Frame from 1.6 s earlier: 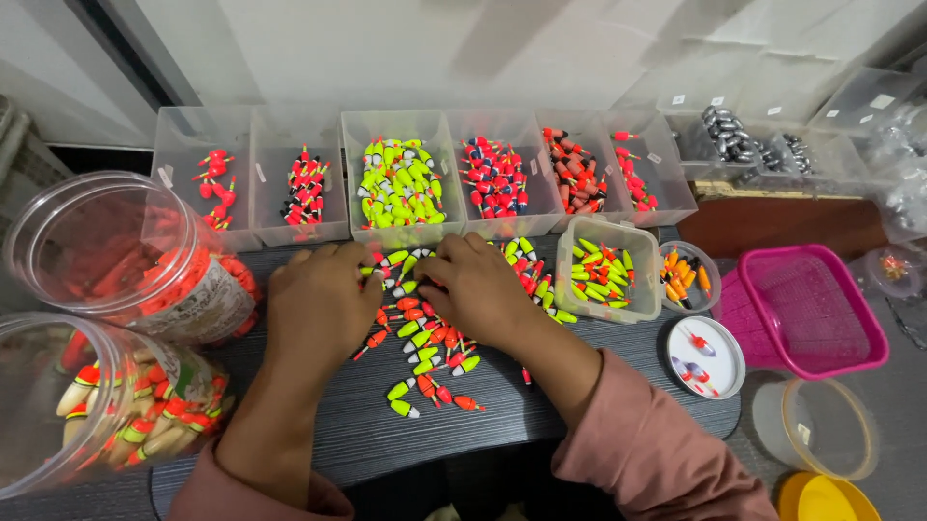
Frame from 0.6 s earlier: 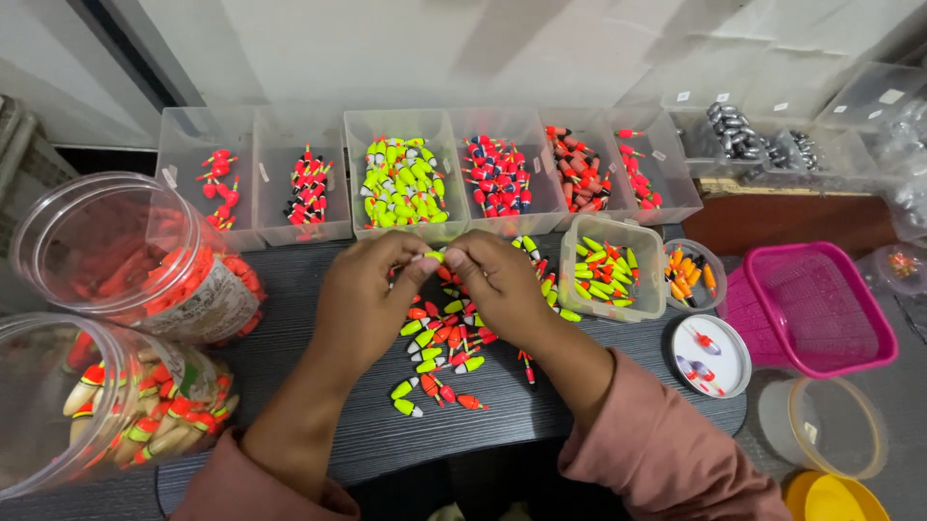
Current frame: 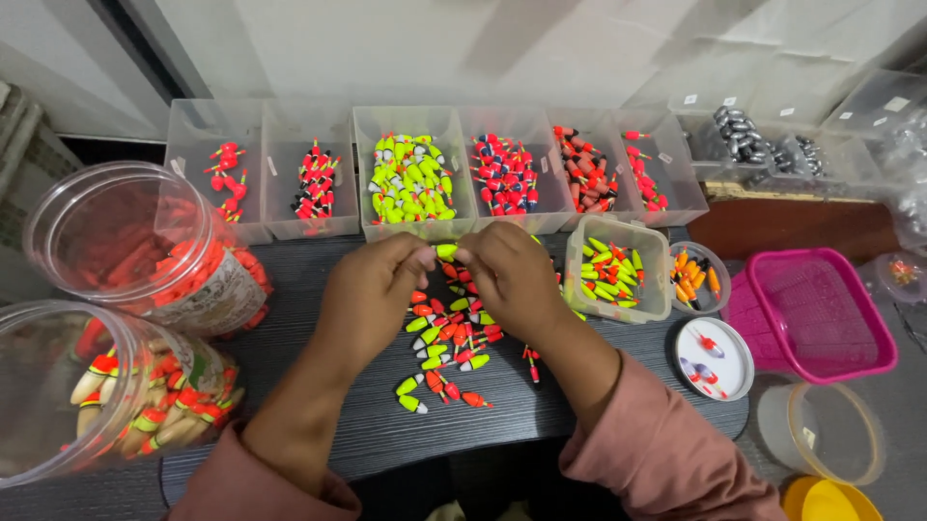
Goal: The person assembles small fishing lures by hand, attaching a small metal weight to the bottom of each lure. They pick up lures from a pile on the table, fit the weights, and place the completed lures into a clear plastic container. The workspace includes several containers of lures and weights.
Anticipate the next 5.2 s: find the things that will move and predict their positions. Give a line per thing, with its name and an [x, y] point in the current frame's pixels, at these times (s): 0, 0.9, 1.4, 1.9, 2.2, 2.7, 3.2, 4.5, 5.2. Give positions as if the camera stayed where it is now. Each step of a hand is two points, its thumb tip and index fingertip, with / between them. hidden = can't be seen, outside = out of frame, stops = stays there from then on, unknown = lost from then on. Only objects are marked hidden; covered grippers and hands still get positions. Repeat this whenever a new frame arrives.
yellow lure with white tip: [445, 252] [445, 253] [446, 254] [446, 250] [438, 258] [435, 226] hidden hidden hidden
left hand: [426, 249]/[433, 266] [413, 277]/[408, 267] [435, 253]/[429, 250] [427, 247]/[421, 253] [426, 246]/[421, 259] [407, 239]/[398, 241] [370, 270]/[362, 267] [455, 292]/[455, 262] [444, 299]/[449, 274]
right hand: [460, 249]/[460, 253] [439, 278]/[431, 255] [458, 247]/[454, 255] [445, 257]/[444, 242] [449, 256]/[446, 260] [456, 219]/[456, 227] [530, 235]/[528, 224] [469, 281]/[461, 265] [484, 301]/[490, 293]

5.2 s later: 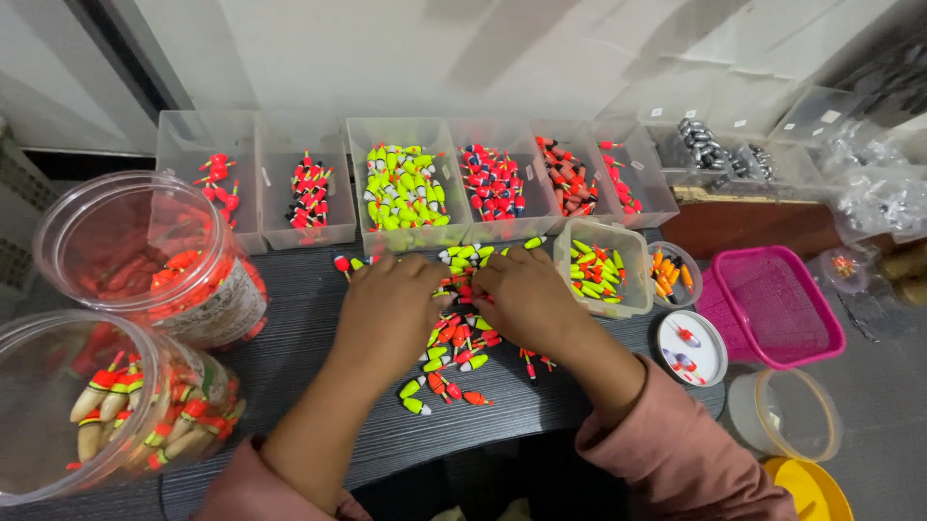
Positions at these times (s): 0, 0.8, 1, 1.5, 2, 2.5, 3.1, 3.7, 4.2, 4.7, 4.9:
left hand: [443, 300]/[446, 276] [457, 277]/[466, 282] [454, 272]/[457, 285] [463, 272]/[460, 282] [466, 282]/[461, 283] [470, 285]/[466, 276] [464, 276]/[460, 257] [463, 279]/[462, 263] [457, 275]/[448, 283] [447, 263]/[443, 287] [445, 262]/[444, 289]
right hand: [479, 302]/[484, 294] [476, 286]/[475, 289] [472, 287]/[468, 290] [481, 279]/[473, 283] [478, 280]/[469, 288] [496, 272]/[491, 289] [603, 219]/[597, 207] [495, 267]/[493, 256] [461, 284]/[460, 268] [467, 275]/[466, 258] [467, 274]/[464, 258]

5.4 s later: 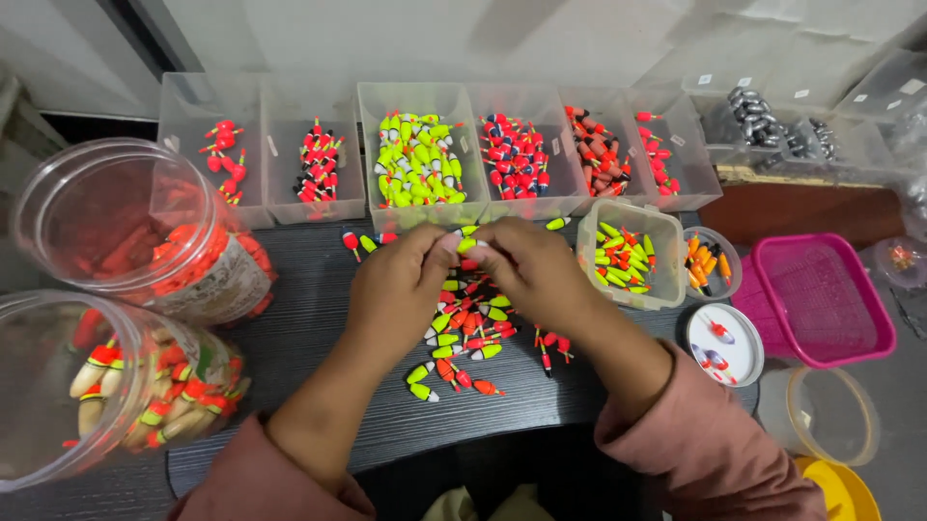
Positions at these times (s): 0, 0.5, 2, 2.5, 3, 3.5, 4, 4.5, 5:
orange lure: hidden hidden [472, 257] [467, 263] [102, 215] hidden hidden hidden hidden
orange lure: hidden hidden hidden hidden hidden [474, 276] [472, 262] [470, 259] [454, 272]
left hand: [448, 236]/[451, 251] [384, 207]/[399, 200] [458, 242]/[455, 263] [464, 253]/[450, 269] [55, 202]/[18, 257] [425, 269]/[425, 251] [459, 269]/[462, 270] [452, 260]/[460, 272] [420, 291]/[430, 278]
right hand: [474, 246]/[471, 237] [460, 334]/[457, 312] [477, 258]/[467, 256] [482, 261]/[469, 261] [471, 326]/[461, 303] [470, 292]/[465, 269] [475, 265]/[471, 251] [478, 261]/[470, 254] [486, 276]/[457, 266]

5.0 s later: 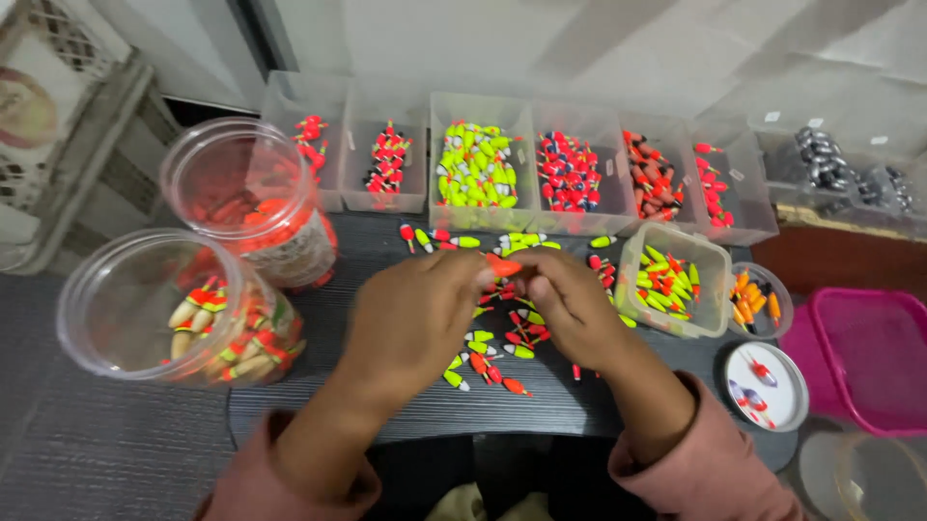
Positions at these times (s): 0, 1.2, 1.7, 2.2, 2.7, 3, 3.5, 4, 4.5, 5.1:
orange lure: hidden [514, 261] [512, 257] [513, 257] [353, 214] hidden hidden hidden hidden hidden
left hand: [470, 281]/[480, 271] [500, 257]/[496, 257] [498, 248]/[492, 261] [500, 250]/[491, 263] [308, 234]/[318, 219] [230, 182]/[210, 192] [481, 266]/[478, 266] [490, 258]/[481, 265] [493, 256]/[486, 273] [489, 251]/[482, 277]
right hand: [530, 278]/[504, 266] [515, 262]/[511, 257] [519, 262]/[515, 251] [511, 267]/[507, 250] [497, 278]/[494, 264] [469, 293]/[476, 273] [494, 278]/[498, 259] [493, 272]/[498, 258] [499, 273]/[499, 268] [497, 279]/[496, 261]

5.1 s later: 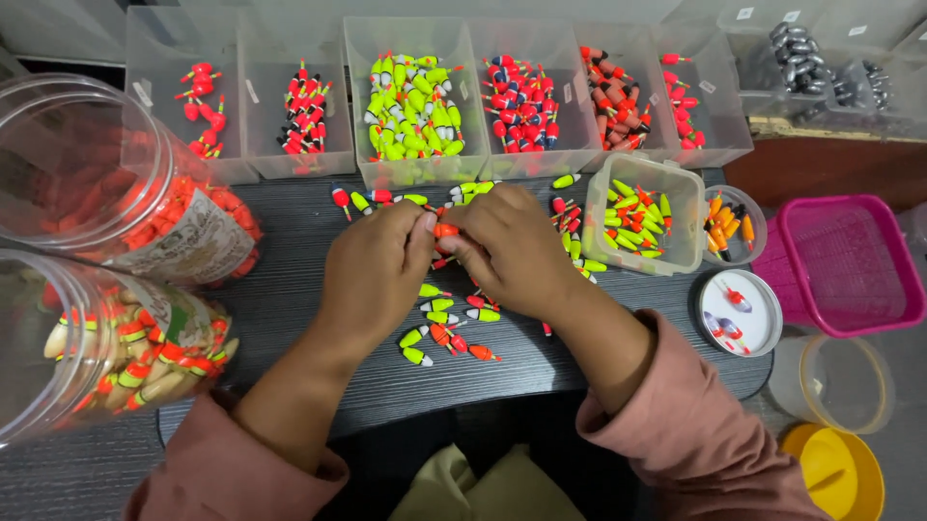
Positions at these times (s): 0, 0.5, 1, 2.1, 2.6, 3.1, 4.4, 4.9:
orange lure: [446, 230] [113, 181] hidden hidden hidden hidden hidden hidden
orange lure: [481, 352] [480, 348] [502, 298] [512, 289] [255, 239] hidden hidden hidden
orange lure: hidden hidden hidden hidden [442, 348] [442, 336] [484, 319] hidden
left hand: [429, 213]/[427, 242] [62, 208]/[91, 287] [459, 286]/[451, 265] [490, 301]/[487, 319] [239, 304]/[223, 339] [428, 325]/[412, 291] [477, 328]/[476, 311] [453, 343]/[449, 328]
right hand: [444, 244]/[441, 221] [475, 365]/[490, 352] [506, 316]/[505, 304] [508, 311]/[511, 283] [477, 338]/[482, 321] [445, 345]/[454, 324] [492, 320]/[496, 315] [494, 328]/[488, 321]

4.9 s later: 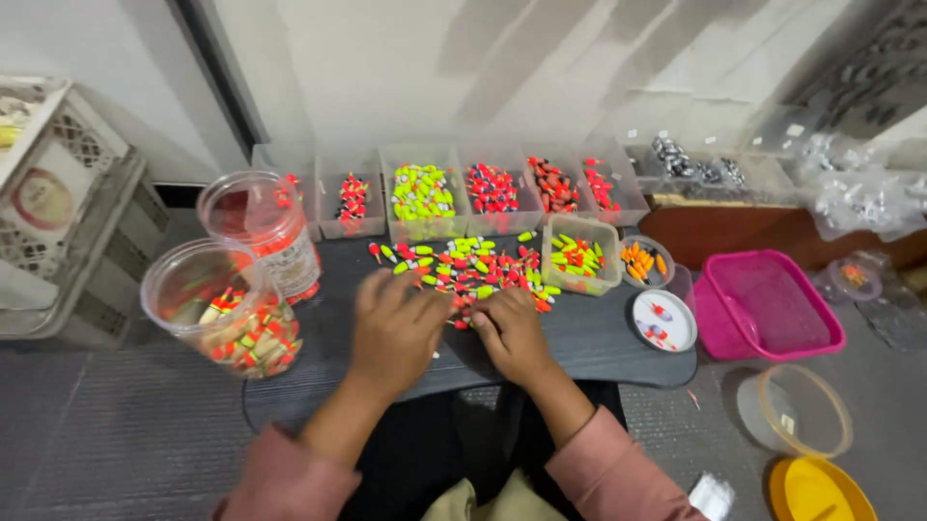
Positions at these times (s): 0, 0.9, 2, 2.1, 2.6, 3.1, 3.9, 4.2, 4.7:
orange lure: hidden [430, 267] [449, 270] [450, 272] [256, 199] hidden hidden hidden hidden
left hand: [447, 305]/[445, 296] [428, 256]/[419, 266] [440, 268]/[448, 268] [442, 271]/[447, 268] [238, 210]/[225, 202] [412, 265]/[412, 252] [412, 270]/[412, 271] [409, 262]/[411, 268] [408, 266]/[408, 264]
right hand: [475, 313]/[472, 315] [438, 276]/[436, 266] [457, 267]/[456, 277] [459, 266]/[456, 278] [458, 296]/[456, 285] [423, 276]/[423, 259] [423, 264]/[423, 257] [420, 265]/[422, 254] [413, 264]/[415, 262]

